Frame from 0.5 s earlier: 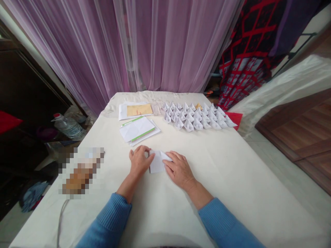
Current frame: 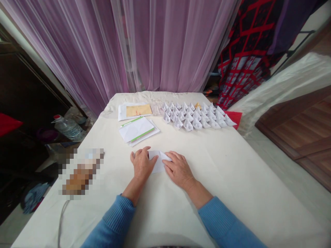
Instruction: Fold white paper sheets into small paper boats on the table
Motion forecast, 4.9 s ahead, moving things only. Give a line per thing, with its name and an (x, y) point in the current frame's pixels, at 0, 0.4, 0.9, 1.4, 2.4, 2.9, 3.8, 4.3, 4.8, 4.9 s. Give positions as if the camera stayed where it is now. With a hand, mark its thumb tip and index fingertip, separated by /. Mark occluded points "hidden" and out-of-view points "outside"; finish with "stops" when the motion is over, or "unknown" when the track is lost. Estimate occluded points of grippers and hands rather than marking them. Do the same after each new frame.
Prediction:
left hand: (154, 155)/(150, 148) (157, 150)/(153, 144) (155, 154)/(155, 147) (154, 159)/(156, 158) (156, 160)/(158, 161) (156, 160)/(159, 161) stops

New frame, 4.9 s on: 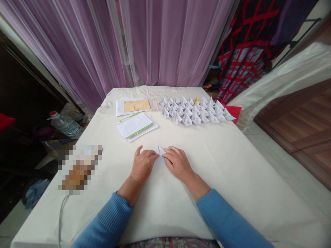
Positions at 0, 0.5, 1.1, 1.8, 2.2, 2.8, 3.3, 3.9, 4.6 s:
left hand: (153, 156)/(160, 156) (153, 156)/(159, 156) (154, 157)/(160, 157) (161, 164)/(162, 159) stops
right hand: (166, 158)/(161, 157) (168, 156)/(160, 152) (169, 157)/(161, 155) (168, 151)/(163, 149) (153, 147)/(157, 146) (158, 146)/(158, 146) (164, 144)/(162, 146) (163, 149)/(162, 148) (162, 145)/(162, 137)

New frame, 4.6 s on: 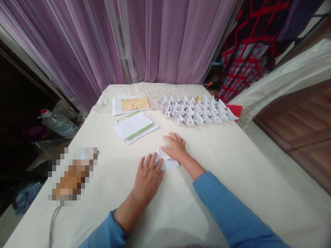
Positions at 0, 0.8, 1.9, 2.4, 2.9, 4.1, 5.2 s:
left hand: (161, 170)/(162, 160) (155, 163)/(159, 160) (157, 162)/(160, 161) (157, 160)/(158, 161) (158, 163)/(161, 163) (155, 158)/(155, 153) (154, 160)/(159, 155)
right hand: (162, 147)/(163, 138) (167, 160)/(163, 160) (168, 159)/(164, 160) (168, 159)/(164, 161) (168, 159)/(164, 160) (167, 157)/(162, 156) (169, 158)/(164, 159)

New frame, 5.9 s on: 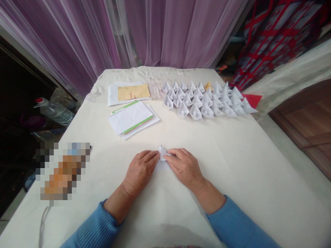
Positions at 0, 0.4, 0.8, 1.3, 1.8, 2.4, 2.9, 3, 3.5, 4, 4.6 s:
left hand: (157, 161)/(161, 156) (156, 161)/(160, 157) (156, 161)/(160, 158) (156, 162)/(159, 159) (155, 162)/(159, 160) (156, 161)/(158, 159) (155, 158)/(157, 155) (156, 158)/(160, 155) (158, 158)/(161, 155) (160, 160)/(161, 158) (163, 171)/(165, 161)

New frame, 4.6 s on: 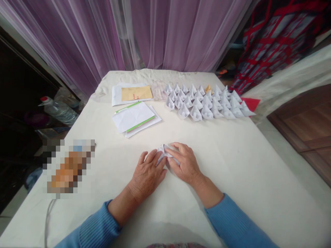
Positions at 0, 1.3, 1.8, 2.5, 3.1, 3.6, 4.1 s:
left hand: (164, 169)/(166, 159) (164, 168)/(165, 158) (157, 156)/(155, 141) (152, 144)/(154, 137) (158, 153)/(157, 141) (159, 151)/(164, 142) (156, 154)/(159, 145)
right hand: (169, 157)/(164, 151) (167, 155)/(162, 148) (168, 154)/(167, 144) (170, 143)/(172, 142) (174, 142)/(172, 141) (174, 149)/(168, 148) (170, 151)/(168, 153)

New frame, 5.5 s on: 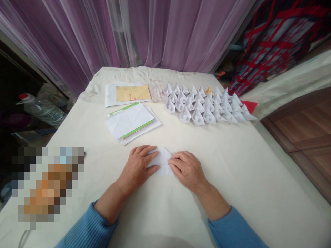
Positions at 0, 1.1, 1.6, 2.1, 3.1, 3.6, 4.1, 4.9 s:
left hand: (157, 165)/(160, 153) (157, 161)/(166, 151) (156, 159)/(163, 148) (158, 156)/(152, 146) (154, 151)/(153, 148) (156, 158)/(160, 153) (156, 159)/(162, 153) (155, 160)/(160, 155)

